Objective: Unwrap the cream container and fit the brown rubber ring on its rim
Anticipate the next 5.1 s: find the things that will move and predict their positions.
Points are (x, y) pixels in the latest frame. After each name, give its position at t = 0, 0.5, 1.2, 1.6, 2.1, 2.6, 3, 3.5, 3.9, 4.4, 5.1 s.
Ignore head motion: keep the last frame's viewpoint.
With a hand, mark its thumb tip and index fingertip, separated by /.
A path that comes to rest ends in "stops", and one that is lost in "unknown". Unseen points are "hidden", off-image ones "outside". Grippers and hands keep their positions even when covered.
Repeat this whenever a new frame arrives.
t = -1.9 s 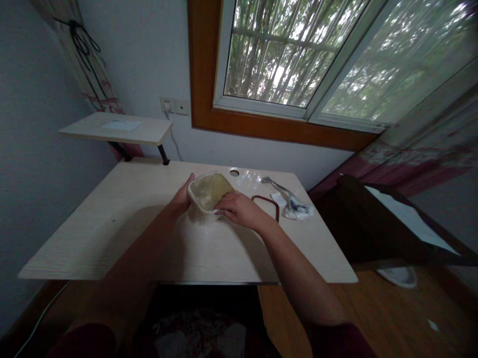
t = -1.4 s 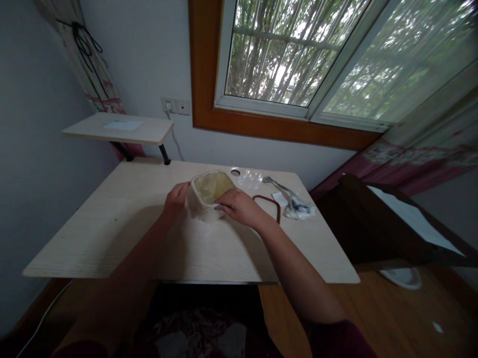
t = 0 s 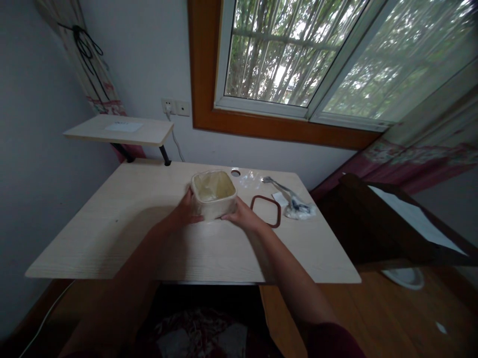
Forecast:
left hand: (204, 219)/(196, 184) (186, 186)/(187, 190) (199, 191)/(192, 199) (195, 197)/(190, 203) (194, 197)/(190, 204) (190, 191)/(188, 194) (197, 214)/(188, 206) (190, 214)/(187, 216) (190, 215)/(189, 217) (178, 200)/(182, 197) (201, 181)/(205, 179)
right hand: (221, 219)/(223, 193) (244, 184)/(242, 183) (234, 188)/(236, 190) (234, 193)/(236, 196) (234, 195)/(236, 198) (235, 193)/(237, 193) (227, 216)/(234, 199) (232, 211)/(234, 196) (233, 210)/(233, 196) (240, 210)/(238, 190) (231, 179)/(235, 190)

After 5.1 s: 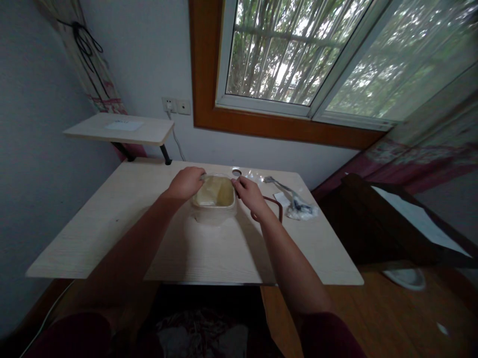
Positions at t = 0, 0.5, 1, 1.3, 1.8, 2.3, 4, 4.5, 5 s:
cream container with clear plastic liner: (214, 199) (216, 201) (217, 202) (218, 202) (221, 204) (221, 205) (219, 209) stops
left hand: (202, 181)/(206, 179) (204, 183)/(206, 182) (201, 186)/(208, 185) (201, 186)/(209, 185) (219, 190)/(217, 180) (213, 191)/(209, 188) (195, 184)/(208, 188) unknown
right hand: (232, 179)/(236, 190) (219, 185)/(222, 173) (229, 183)/(225, 182) (231, 183)/(227, 183) (235, 188)/(232, 170) (236, 192)/(232, 189) (248, 189)/(234, 185) unknown

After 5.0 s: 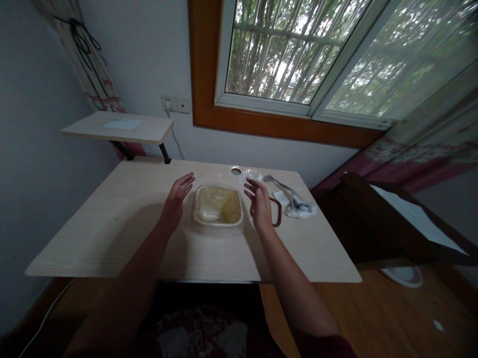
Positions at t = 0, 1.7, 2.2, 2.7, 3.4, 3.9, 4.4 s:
left hand: (184, 187)/(192, 176) (210, 227)/(208, 190) unknown
right hand: (258, 191)/(250, 181) (223, 232)/(237, 190) (222, 234)/(233, 189) (222, 232)/(231, 191) unknown

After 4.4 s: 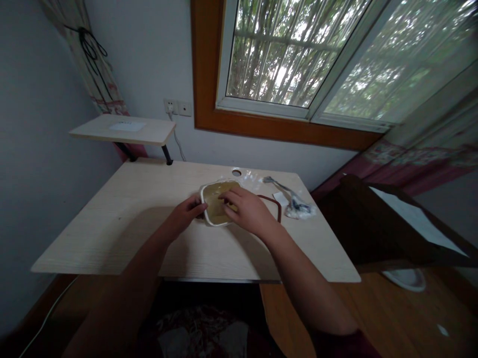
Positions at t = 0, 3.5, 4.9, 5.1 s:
cream container with clear plastic liner: (220, 204) (225, 212) (225, 206) (225, 206)
left hand: (208, 205)/(203, 210) (213, 210)/(206, 214) (195, 203)/(194, 189) (212, 235)/(201, 183)
right hand: (225, 206)/(221, 200) (221, 211)/(219, 214) (258, 187)/(245, 180) (249, 219)/(250, 179)

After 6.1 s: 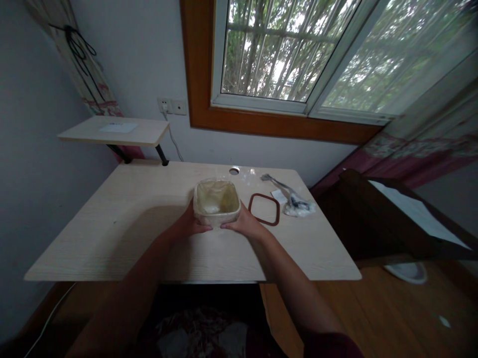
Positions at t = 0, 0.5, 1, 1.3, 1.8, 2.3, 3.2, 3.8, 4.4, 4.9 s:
brown rubber ring: (264, 209) (264, 209) (263, 207) (261, 204) (263, 203) (262, 197) (224, 181) (215, 185) (213, 187) (212, 188)
left hand: (209, 226)/(204, 197) (182, 218)/(182, 195) (203, 219)/(206, 209) (202, 217)/(205, 211) (199, 216)/(197, 194) (187, 214)/(190, 199) (207, 199)/(214, 194) (193, 190)/(198, 184) (193, 182)/(202, 179) (200, 189)/(203, 177)
right hand: (222, 229)/(225, 194) (259, 219)/(258, 211) (260, 221)/(258, 219) (260, 220)/(259, 217) (261, 221)/(260, 217) (263, 216)/(261, 212) (224, 208)/(220, 199) (244, 206)/(237, 193) (229, 211)/(226, 207) (229, 198)/(227, 175)

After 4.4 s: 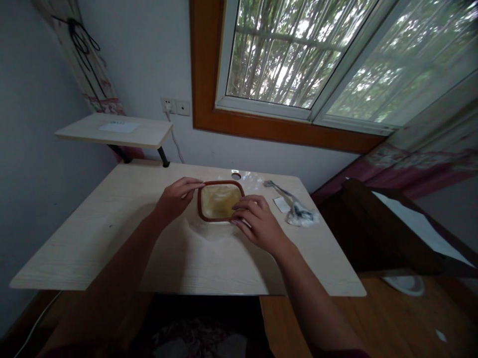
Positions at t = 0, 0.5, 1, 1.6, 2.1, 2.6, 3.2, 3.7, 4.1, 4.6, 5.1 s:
brown rubber ring: (221, 201) (221, 202) (222, 203) (221, 204) (221, 205) (221, 205) (220, 206) (220, 211) (221, 211) (220, 209) (220, 205)
left hand: (196, 189)/(206, 187) (203, 197)/(207, 184) (205, 201)/(207, 186) (203, 202)/(206, 187) (203, 203)/(206, 187) (204, 219)/(197, 186) (207, 230)/(199, 191) (203, 233)/(195, 192) (204, 233)/(194, 192) (205, 232)/(195, 189) (207, 227)/(212, 213)
right hand: (234, 222)/(231, 218) (234, 209)/(233, 185) unknown

